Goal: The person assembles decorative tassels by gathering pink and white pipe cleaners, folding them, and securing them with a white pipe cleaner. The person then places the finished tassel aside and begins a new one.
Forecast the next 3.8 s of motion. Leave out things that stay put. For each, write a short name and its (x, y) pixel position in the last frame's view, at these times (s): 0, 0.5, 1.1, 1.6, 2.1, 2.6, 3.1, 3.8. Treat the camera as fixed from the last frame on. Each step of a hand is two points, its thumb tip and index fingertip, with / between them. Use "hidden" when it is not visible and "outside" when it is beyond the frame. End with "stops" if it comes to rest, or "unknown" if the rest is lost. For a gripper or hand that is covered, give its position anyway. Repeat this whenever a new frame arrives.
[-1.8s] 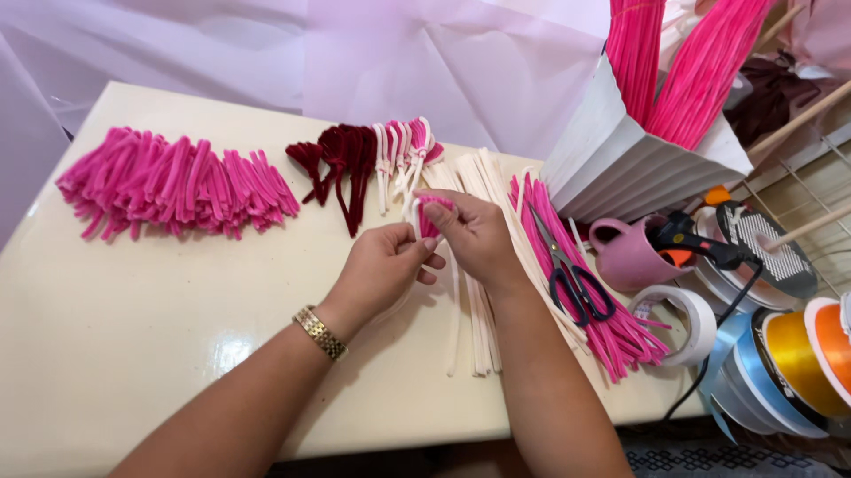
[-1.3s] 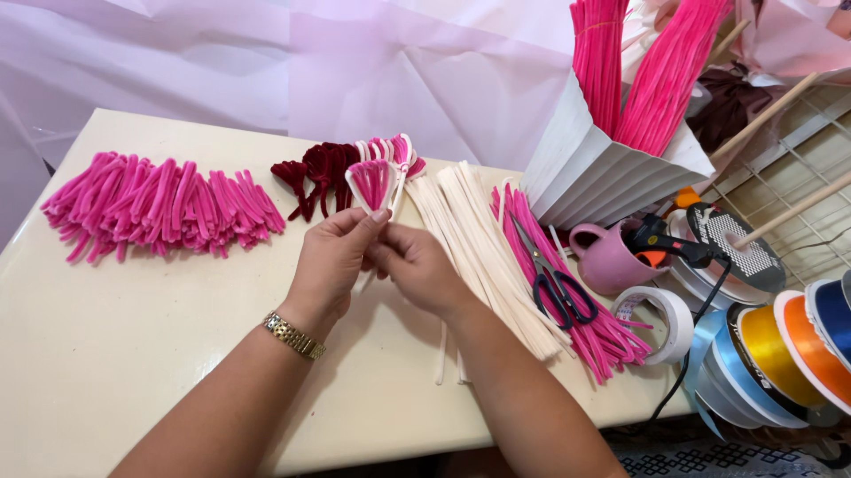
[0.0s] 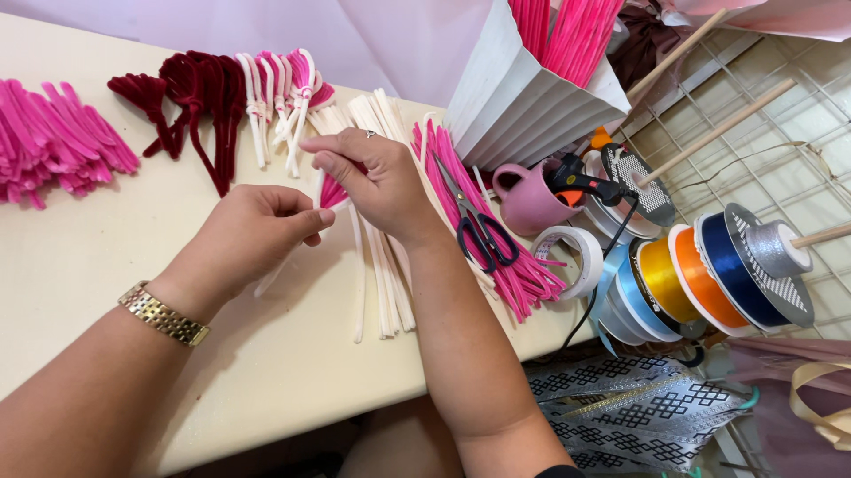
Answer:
pink and white pipe cleaner tassel: (328, 197) (323, 192) (312, 212) (315, 214) (317, 216) (323, 204) (319, 190) (262, 128)
left hand: (321, 223)/(320, 235) (305, 220)/(309, 231) (299, 194)/(305, 191) (290, 202)/(290, 201) (297, 203)/(299, 196) (335, 226)/(333, 242) (337, 211)/(330, 234) (281, 147)/(303, 135)
right hand: (317, 153)/(304, 144) (327, 166)/(315, 154) (310, 184)/(301, 178) (301, 194)/(299, 183) (308, 191)/(308, 183) (305, 187)/(299, 177) (326, 163)/(324, 164) (271, 186)/(274, 200)

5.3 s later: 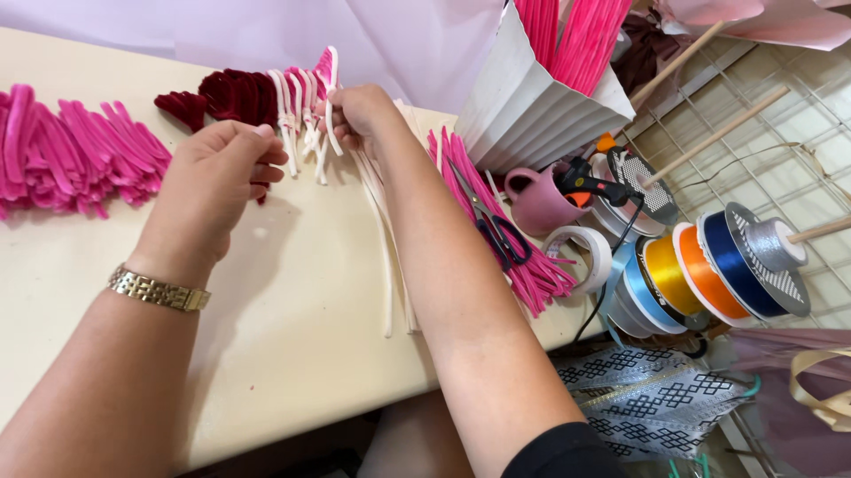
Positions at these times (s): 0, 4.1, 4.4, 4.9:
left hand: (266, 130)/(278, 153) (150, 118)/(158, 121) (157, 118)/(162, 118) (158, 118)/(164, 123)
right hand: (332, 99)/(312, 113) outside (360, 158)/(354, 134) (235, 306)/(227, 283)

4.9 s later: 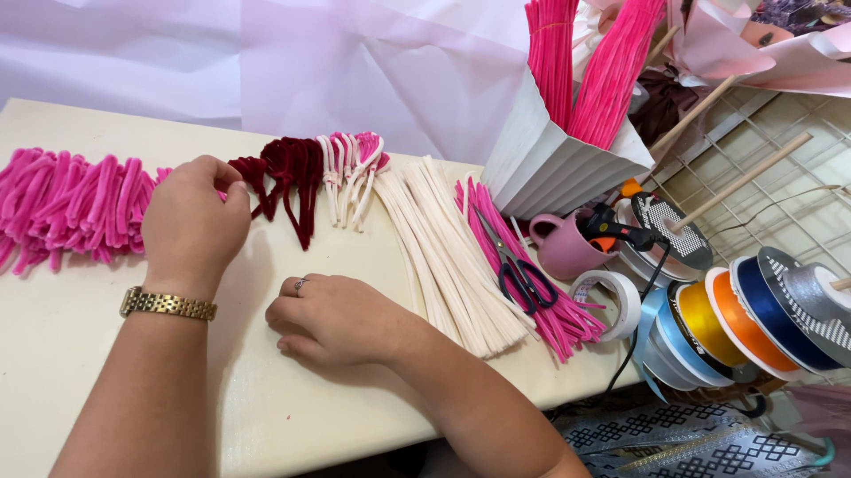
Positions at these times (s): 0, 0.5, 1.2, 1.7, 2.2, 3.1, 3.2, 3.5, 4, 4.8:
white pipe cleaner: hidden hidden hidden hidden hidden hidden hidden (455, 238) (459, 227) (419, 236)
white pipe cleaner: hidden hidden hidden hidden hidden hidden hidden (461, 248) (462, 255) (411, 253)
left hand: (232, 186)/(236, 189) (227, 196)/(236, 202) (211, 190)/(220, 197) (209, 195)/(223, 198) (149, 185)/(160, 173) (253, 208)/(248, 207) (253, 205)/(248, 206) (253, 205)/(250, 206) (263, 209)/(257, 210) (342, 230)/(345, 226)
right hand: (281, 345)/(276, 324) (282, 353)/(273, 329) (283, 355)/(272, 329) (284, 356)/(272, 330) (283, 354)/(276, 332) (430, 250)/(430, 252) (440, 241)/(439, 245) (468, 241)/(458, 245) (474, 234)/(455, 220) (432, 241)/(411, 230)

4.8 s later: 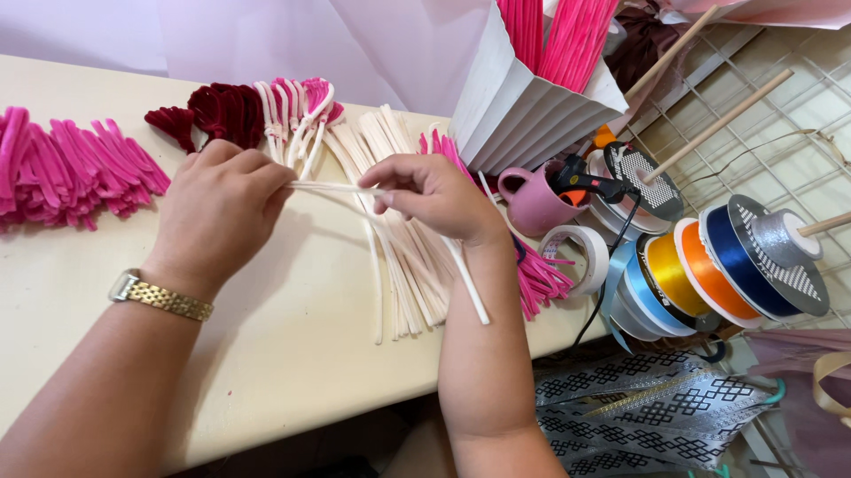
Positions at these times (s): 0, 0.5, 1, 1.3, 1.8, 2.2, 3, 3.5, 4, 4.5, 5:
white pipe cleaner: (372, 191) (401, 153) (324, 190) (313, 199) (298, 175) (274, 152) (289, 188) (282, 180) (281, 171) (288, 174) (291, 180)
white pipe cleaner: (356, 208) (303, 196) (290, 313) stops
left hand: (285, 187)/(288, 182) (324, 185)/(318, 169) (285, 194)/(284, 193) (303, 202)/(301, 232) (272, 188)/(263, 209) (266, 150)/(261, 163) (272, 191)/(280, 203) (270, 177)/(277, 181) (273, 170)/(276, 172) (279, 173)/(287, 167) (282, 180)/(290, 171)
right hand: (385, 196)/(362, 185) (411, 160)/(398, 142) (346, 201)/(337, 189) (326, 196)/(320, 189) (325, 180)/(317, 170) (294, 193)/(301, 188) (304, 193)/(309, 197) (295, 200)/(302, 201) (283, 195)/(289, 201) (286, 204)/(273, 216) (295, 204)/(296, 213)

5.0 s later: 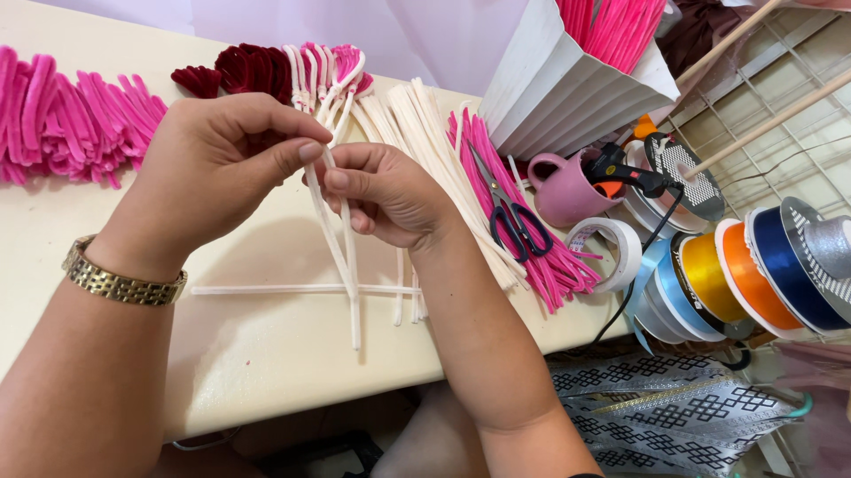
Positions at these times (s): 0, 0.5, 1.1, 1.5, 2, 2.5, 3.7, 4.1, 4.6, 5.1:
white pipe cleaner: (324, 150) (324, 173) (318, 176) (306, 132) (313, 138) outside outside outside outside outside
left hand: (316, 149)/(325, 140) (322, 171)/(333, 164) (321, 187)/(324, 195) (326, 150)/(323, 153) (288, 132)/(293, 134) outside/(49, 12) outside outside outside outside
right hand: (327, 176)/(326, 185) (327, 202)/(323, 210) (332, 215)/(324, 221) (315, 189)/(324, 176) (354, 154)/(340, 141) (341, 272)/(342, 279) (79, 93)/(106, 116) (74, 96)/(110, 121) (103, 97)/(111, 112) (164, 180)/(158, 176)

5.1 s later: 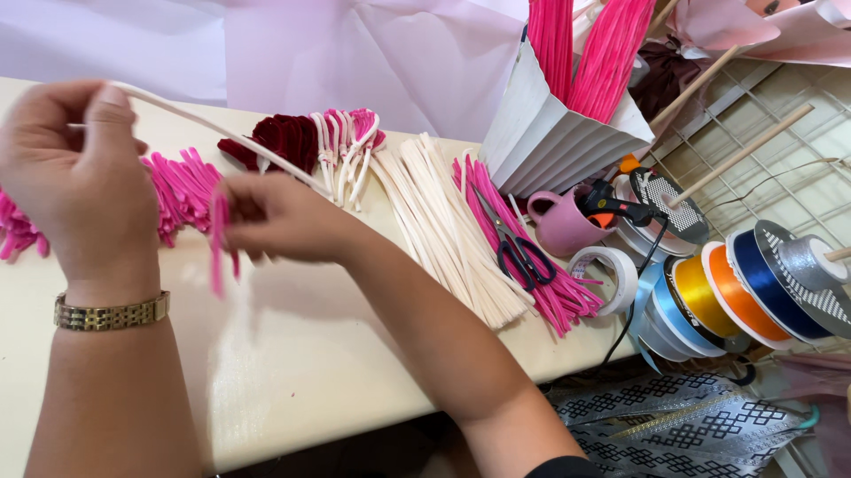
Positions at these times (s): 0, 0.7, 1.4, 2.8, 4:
white pipe cleaner: (120, 86) (343, 174) (349, 181) (351, 194) (354, 200)
folded pink pipe cleaner: (218, 239) (356, 201) (359, 206) (336, 223) (380, 165)
left hand: (121, 92)/(131, 99) (346, 203)/(353, 208) (348, 216)/(356, 210) (342, 196)/(338, 192) (346, 199)/(353, 197)
right hand: (226, 237)/(223, 235) (350, 181)/(346, 190) (355, 180)/(352, 162) (355, 200)/(350, 199) (394, 165)/(394, 158)

